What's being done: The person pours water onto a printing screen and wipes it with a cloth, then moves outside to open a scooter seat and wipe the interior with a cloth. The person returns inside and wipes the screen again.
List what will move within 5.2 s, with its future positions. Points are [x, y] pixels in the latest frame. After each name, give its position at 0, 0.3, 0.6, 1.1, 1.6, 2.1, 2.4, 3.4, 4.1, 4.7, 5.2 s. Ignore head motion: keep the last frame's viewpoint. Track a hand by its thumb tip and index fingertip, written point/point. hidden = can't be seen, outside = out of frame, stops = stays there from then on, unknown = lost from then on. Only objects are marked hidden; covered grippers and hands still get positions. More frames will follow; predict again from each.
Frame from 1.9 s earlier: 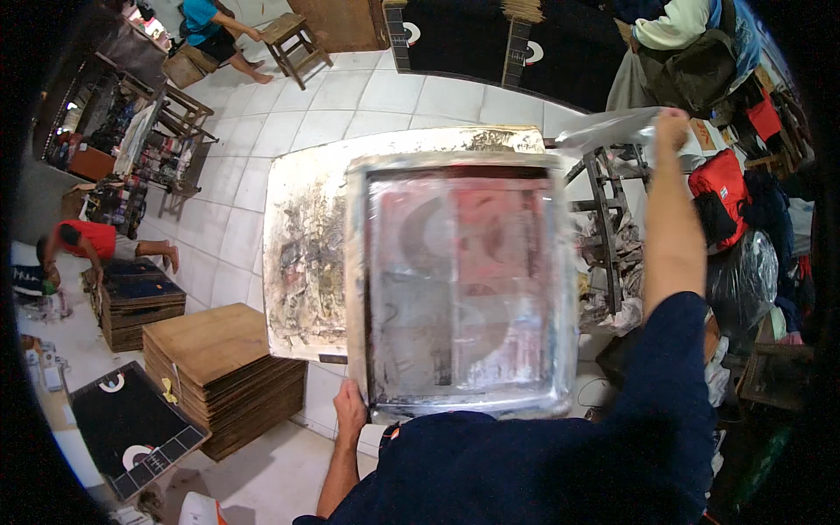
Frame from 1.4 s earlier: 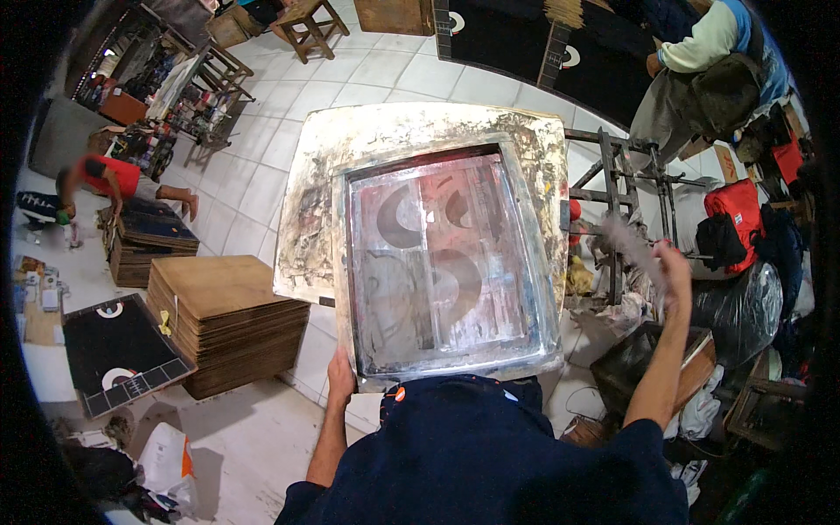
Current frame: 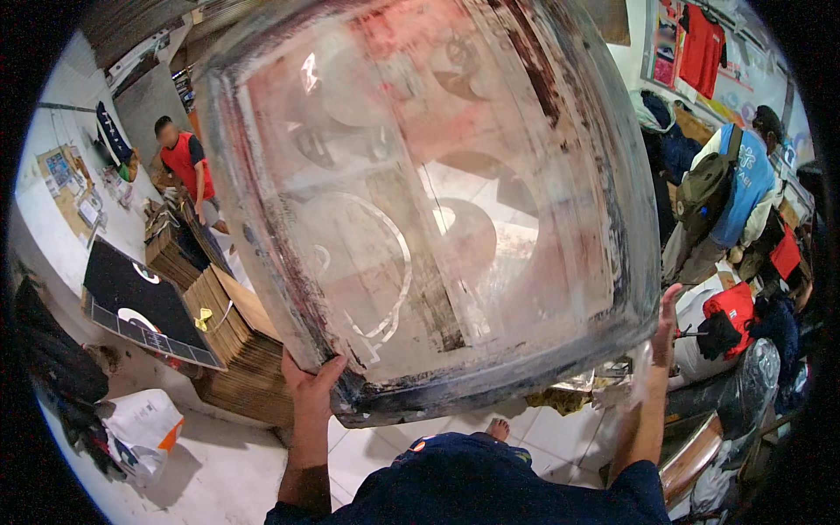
framed printing screen: [427, 203] [377, 148] [403, 104] [427, 79] [442, 89] [486, 65] [498, 60] [473, 47] [465, 42] [459, 30] [466, 23]
strip of clear tape: [622, 413] [548, 421] [489, 361] [536, 374] [584, 329] [580, 297] [580, 289] [586, 272] [583, 278] stops
left hand: [341, 358]/[304, 323] [330, 325]/[284, 296] [343, 304]/[318, 264] [379, 104]/[417, 54] [316, 215]/[377, 109] [304, 220]/[381, 101] [341, 138]/[400, 87] [389, 136]/[476, 88] [397, 125]/[502, 88] [344, 137]/[463, 75] [339, 119]/[443, 85]
right hand: [680, 296]/[634, 289] [611, 336]/[557, 306] [571, 269]/[577, 264] [613, 255]/[598, 245] [631, 216]/[609, 211] [637, 186]/[620, 182] [653, 180]/[640, 178] [654, 158]/[639, 156] [660, 173]/[642, 169] [656, 182]/[640, 178] [657, 186]/[640, 179]

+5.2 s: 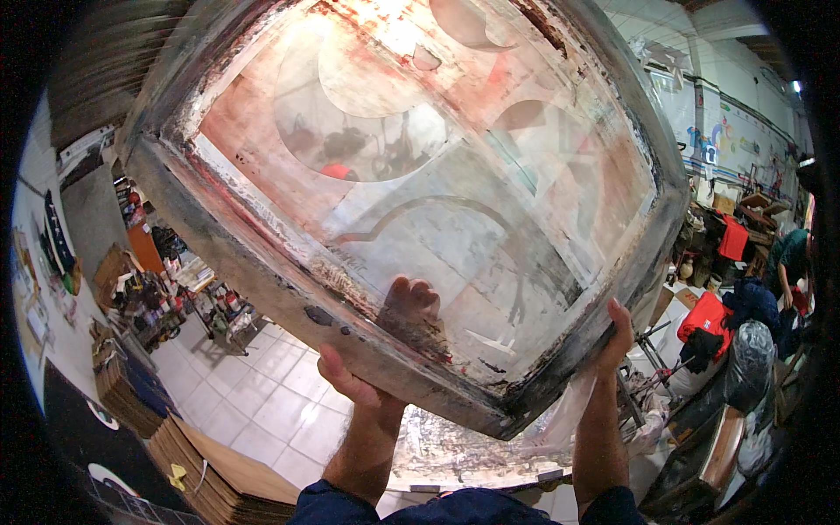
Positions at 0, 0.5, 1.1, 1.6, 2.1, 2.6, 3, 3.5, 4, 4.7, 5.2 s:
framed printing screen: [409, 197] [421, 207] [432, 312] [467, 431] [469, 432] [470, 430] [457, 427] [454, 422] stops
strip of clear tape: [567, 409] [569, 419] [608, 445] [554, 504] [546, 512] [542, 509] [521, 493] [551, 462] [608, 484] hidden hidden
left hand: [305, 347]/[397, 276] [255, 328]/[343, 245] [328, 350]/[333, 348] [388, 424]/[391, 431] [461, 465]/[460, 448] [463, 472]/[459, 450] [470, 505]/[483, 477] [536, 451]/[534, 448] [613, 467]/[620, 480] [612, 429]/[611, 426] [623, 447]/[611, 454]
right hand: [614, 301]/[596, 298] [624, 305]/[608, 303] [593, 355]/[588, 360] [543, 451]/[547, 456] [541, 460]/[545, 466] [539, 462]/[540, 466] [532, 451]/[531, 458] [586, 435]/[582, 438] [617, 479]/[621, 476] [703, 472]/[697, 474] [681, 415]/[677, 417]

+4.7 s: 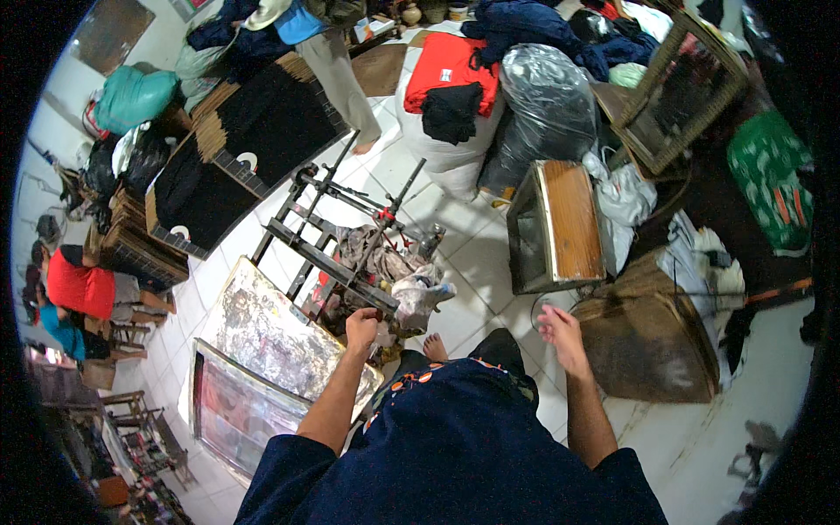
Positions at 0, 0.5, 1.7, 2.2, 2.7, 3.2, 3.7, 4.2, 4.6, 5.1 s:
framed printing screen: [247, 417] [247, 417] [247, 417] [247, 417] [247, 417] [247, 417] [254, 406] [261, 395] [266, 387] [254, 347]
stained brown wooden board: [643, 352] [643, 352] [643, 352] [661, 361] [641, 365] [570, 433] outside outside outside outside
left hand: [376, 316]/[375, 309] [404, 334]/[400, 342] [396, 428]/[398, 422] [460, 403]/[461, 376] [470, 486]/[469, 491] [477, 495]/[476, 488] outside/[423, 520] outside outside outside
right hand: [549, 310]/[543, 308] [462, 237]/[461, 235] [580, 383]/[584, 381] [666, 363]/[691, 345] [663, 371]/[670, 362] [589, 443]/[580, 433] outside [185, 449]/[190, 458] [316, 420]/[339, 410] [268, 329]/[284, 303]

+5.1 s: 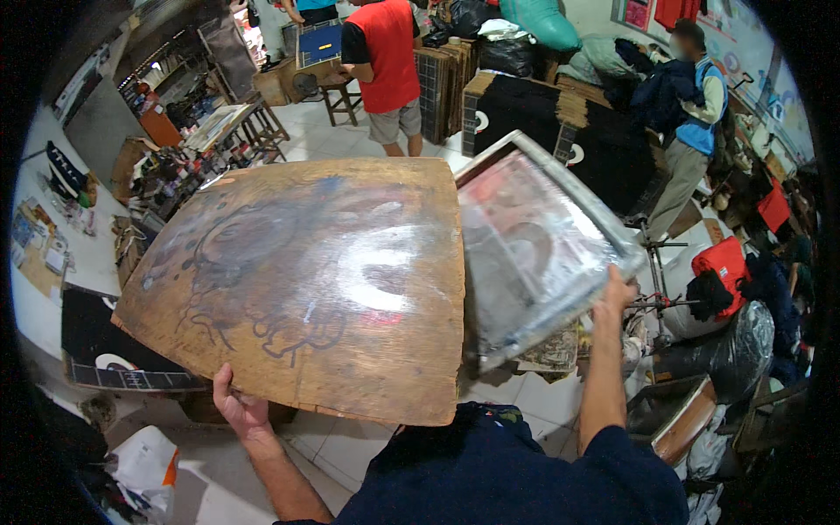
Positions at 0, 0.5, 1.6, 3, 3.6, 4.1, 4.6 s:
framed printing screen: [538, 249] [739, 292] [465, 275] [462, 243] [462, 243] hidden hidden
strip of clear tape: hidden hidden hidden [261, 393] [249, 285] hidden hidden
stained brown wooden board: [308, 282] [414, 270] [375, 275] [375, 275] [375, 275] hidden hidden
left hand: [223, 367]/[229, 344] [383, 330]/[388, 325] [377, 471]/[379, 471] [237, 392]/[256, 382] [181, 338]/[179, 336] [211, 331]/[199, 328] [198, 326]/[199, 335]
right hand: [610, 262]/[623, 265] [775, 393]/[777, 417] [555, 294]/[556, 291] [262, 389]/[262, 393] [246, 293]/[249, 288] [327, 256]/[336, 255] [213, 244]/[225, 241]

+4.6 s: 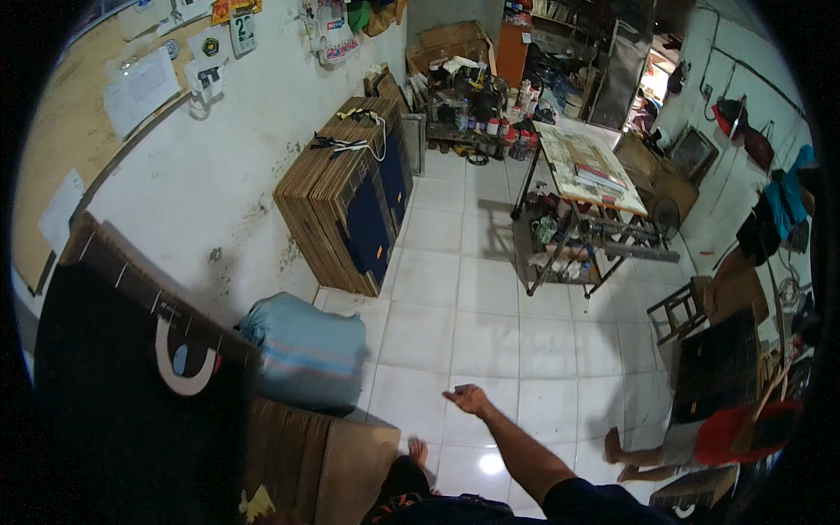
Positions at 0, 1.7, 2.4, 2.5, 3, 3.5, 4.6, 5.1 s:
white cloth: hidden [390, 55] [377, 66] [379, 63] [400, 27] [429, 22] [459, 34] [524, 60]
left hand: [301, 513]/[293, 507] [414, 98]/[408, 99] [365, 84]/[361, 81] [363, 76]/[362, 74] [396, 20]/[396, 20] [424, 1]/[421, 3] [446, 49]/[445, 51] [513, 85]/[514, 87]
right hand: [441, 394]/[456, 401] [504, 173]/[508, 180] [486, 108]/[488, 116] [482, 110]/[484, 116] [440, 62]/[436, 64] [443, 6]/[440, 6] [516, 87]/[511, 91] [537, 124]/[541, 130]

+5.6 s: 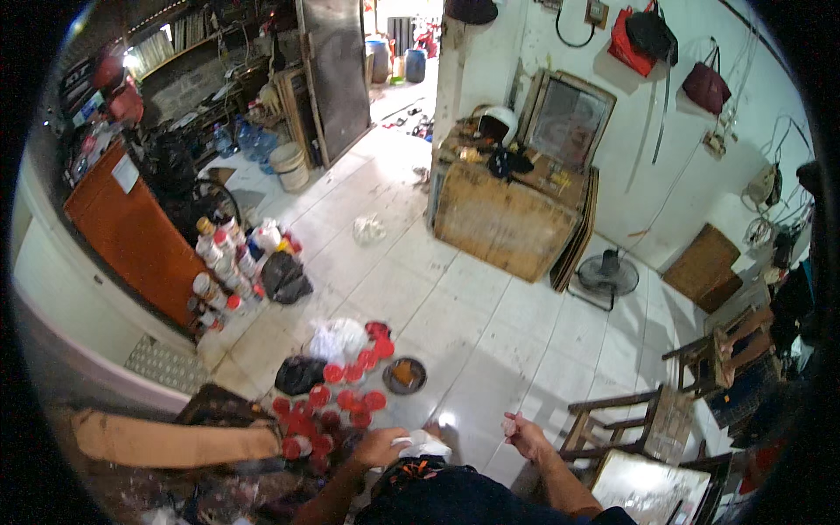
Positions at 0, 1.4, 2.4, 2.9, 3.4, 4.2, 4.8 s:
strip of clear tape: [508, 427] [310, 121] hidden hidden hidden hidden hidden
white cloth: [423, 445] [298, 123] [270, 90] [314, 66] [363, 75] [408, 52] [386, 57]
left hand: [409, 444]/[407, 438] [292, 161]/[289, 164] [269, 116]/[269, 119] [310, 97]/[313, 97] [361, 92]/[365, 93] [402, 71]/[407, 71] [376, 64]/[377, 65]
right hand: [518, 411]/[505, 415] [313, 119]/[315, 120] [271, 111]/[270, 115] [320, 93]/[325, 92] [386, 75]/[391, 76] outside unknown

